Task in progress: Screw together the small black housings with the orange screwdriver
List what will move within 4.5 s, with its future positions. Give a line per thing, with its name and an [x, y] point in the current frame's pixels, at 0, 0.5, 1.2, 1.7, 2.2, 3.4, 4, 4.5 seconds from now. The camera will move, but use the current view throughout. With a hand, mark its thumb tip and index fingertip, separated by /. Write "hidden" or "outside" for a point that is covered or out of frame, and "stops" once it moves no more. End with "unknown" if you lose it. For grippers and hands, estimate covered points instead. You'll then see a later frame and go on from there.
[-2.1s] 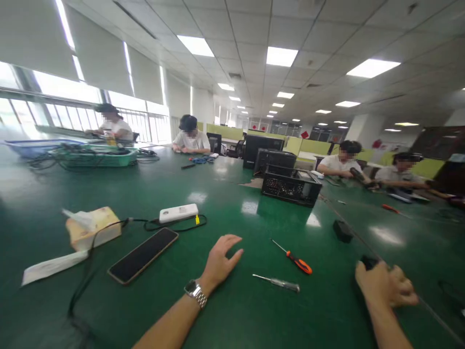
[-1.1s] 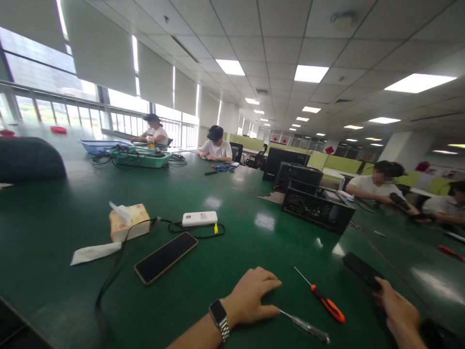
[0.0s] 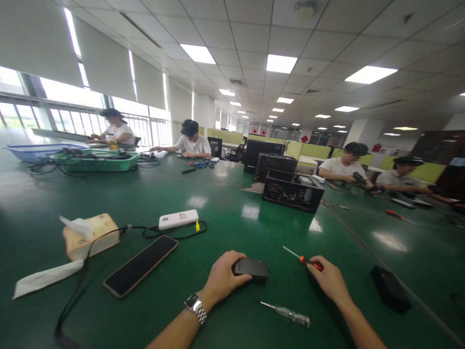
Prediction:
small black housing: [251, 269] [246, 263] [249, 265] [249, 265] [248, 264] [245, 262] [250, 269] [245, 262]
orange-handled screwdriver: [306, 261] [287, 266] [289, 269] [284, 279] [283, 281] [278, 280] [293, 269] [293, 270]
clear-handled tester screwdriver: [286, 313] [286, 313] [286, 313] [286, 313] [286, 313] [286, 313] [286, 313] [277, 292]
left hand: [248, 278]/[246, 260] [244, 270]/[249, 256] [247, 276]/[254, 263] [245, 274]/[252, 261] [245, 274]/[250, 260] [243, 270]/[248, 257] [247, 274]/[248, 261] [243, 265]/[243, 255]
right hand: [308, 263]/[307, 263] [290, 268]/[286, 268] [297, 267]/[297, 272] [292, 272]/[294, 284] [289, 281]/[290, 286] [281, 281]/[283, 282] [296, 270]/[298, 268] [280, 296]/[282, 303]

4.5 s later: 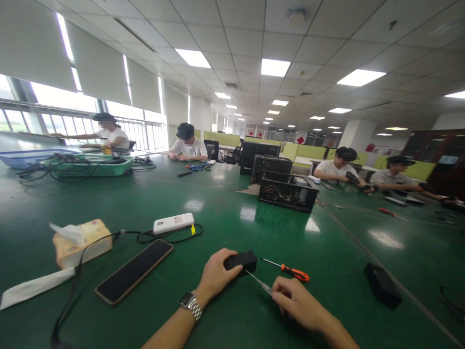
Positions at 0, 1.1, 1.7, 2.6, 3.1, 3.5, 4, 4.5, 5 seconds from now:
small black housing: [240, 263] [243, 264] [241, 263] [242, 264] [241, 264] [243, 265] [247, 268] stops
clear-handled tester screwdriver: [269, 290] [267, 278] [271, 278] [273, 278] [271, 277] [275, 279] [263, 286] [257, 292] [274, 303]
left hand: [239, 266]/[238, 257] [242, 269]/[240, 259] [240, 264]/[238, 257] [240, 268]/[239, 260] [241, 263]/[238, 257] [242, 268]/[240, 259] [246, 274]/[244, 263] stops
right hand: [275, 295]/[277, 303] [269, 279]/[273, 293] [275, 277]/[277, 290] [275, 277]/[278, 290] [275, 275]/[280, 290] [277, 277]/[282, 294] [267, 281]/[267, 297] [260, 311]/[249, 290] [282, 308]/[271, 284]

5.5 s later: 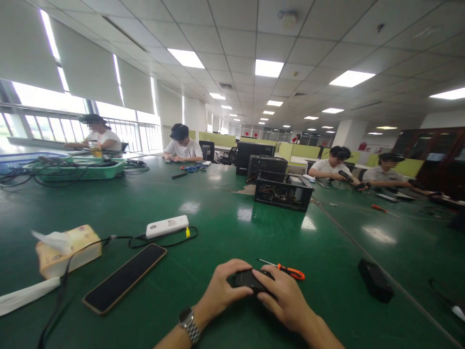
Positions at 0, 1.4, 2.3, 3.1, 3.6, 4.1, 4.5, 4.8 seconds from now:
small black housing: [251, 280] [334, 260] [328, 247] stops
small black housing: [376, 280] [376, 280] [337, 249] [248, 265] [243, 260] [244, 260] [246, 262] [242, 258]
orange-handled screwdriver: [284, 269] [284, 269] [284, 269] [293, 251] [282, 259] [284, 259] [284, 259] [281, 263]
left hand: [255, 291]/[252, 269] [237, 267]/[239, 261] [239, 269]/[240, 261] [239, 272]/[239, 257] [235, 268]/[236, 253] [235, 269]/[237, 254] [238, 272]/[241, 258] [235, 268]/[236, 253]
right hand: [262, 293]/[254, 271] [340, 254]/[345, 260] [331, 253]/[337, 247] [300, 259]/[296, 257] [291, 262]/[287, 259] [293, 262]/[289, 259] [295, 264]/[289, 256] [292, 264]/[285, 265]

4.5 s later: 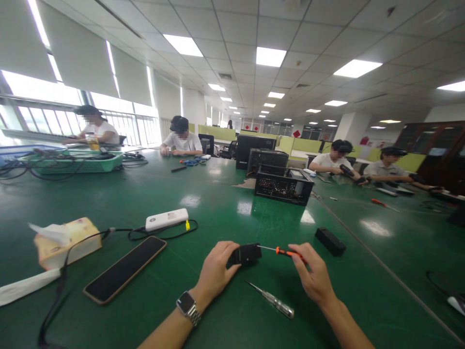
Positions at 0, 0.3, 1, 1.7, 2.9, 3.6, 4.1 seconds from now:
orange-handled screwdriver: [283, 252] [280, 256] [276, 263] stops
right hand: [295, 257]/[288, 249] [292, 257]/[284, 257] [288, 262]/[281, 264] stops

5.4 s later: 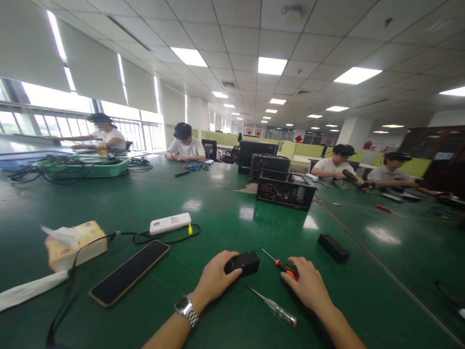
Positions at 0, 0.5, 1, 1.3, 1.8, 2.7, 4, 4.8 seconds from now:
small black housing: [333, 248] [333, 248] [333, 248] [333, 248] [333, 248] [333, 248] [332, 248] [254, 275]
small black housing: [243, 264] [237, 262] [248, 268] [248, 268] [247, 270] [252, 274] [369, 270] [369, 270]
clear-handled tester screwdriver: [274, 306] [270, 283] [262, 284] [256, 285] [272, 302] stops
left hand: [238, 271]/[239, 257] [233, 265]/[233, 254] [243, 277]/[245, 262] [242, 277]/[245, 259] [241, 277]/[243, 260] [251, 284]/[252, 264] [235, 260]/[235, 255] [247, 278]/[247, 260]
right hand: [286, 272]/[286, 266] [273, 287]/[275, 294] [265, 279]/[269, 297] [260, 287]/[261, 298] [275, 301]/[284, 309] [268, 282]/[260, 268] [335, 254]/[339, 248] [267, 292]/[262, 273]

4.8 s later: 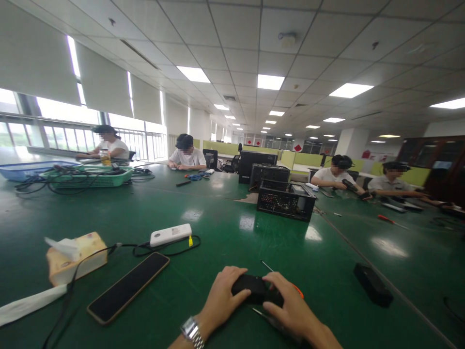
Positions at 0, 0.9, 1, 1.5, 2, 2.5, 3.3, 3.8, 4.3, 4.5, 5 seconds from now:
small black housing: [256, 289] [245, 283] [244, 284] [244, 282] [238, 271] [239, 276] [242, 277] [245, 282] [249, 294] stops
orange-handled screwdriver: [283, 280] [285, 269] [285, 269] [287, 281] [289, 269] [279, 280] [281, 281] [282, 273] [273, 264] stops
clear-handled tester screwdriver: [275, 323] [284, 293] [284, 293] [283, 291] [286, 295] stops
left hand: [248, 292]/[248, 273] [245, 288]/[243, 273] [244, 288]/[242, 273] [244, 288]/[241, 273] [237, 280]/[238, 264] [238, 283]/[239, 266] [239, 286]/[241, 269] [242, 292]/[244, 276] [249, 306]/[248, 287] [250, 307]/[248, 287] [248, 305]/[249, 281]
right hand: [270, 307]/[264, 287] [288, 295]/[289, 296] [287, 295]/[289, 297] [287, 296]/[289, 295] [296, 278]/[291, 270] [288, 281]/[280, 281] [290, 282]/[282, 284] [288, 276]/[288, 275] [268, 255]/[273, 261] [272, 256]/[274, 252] [275, 255]/[267, 244]

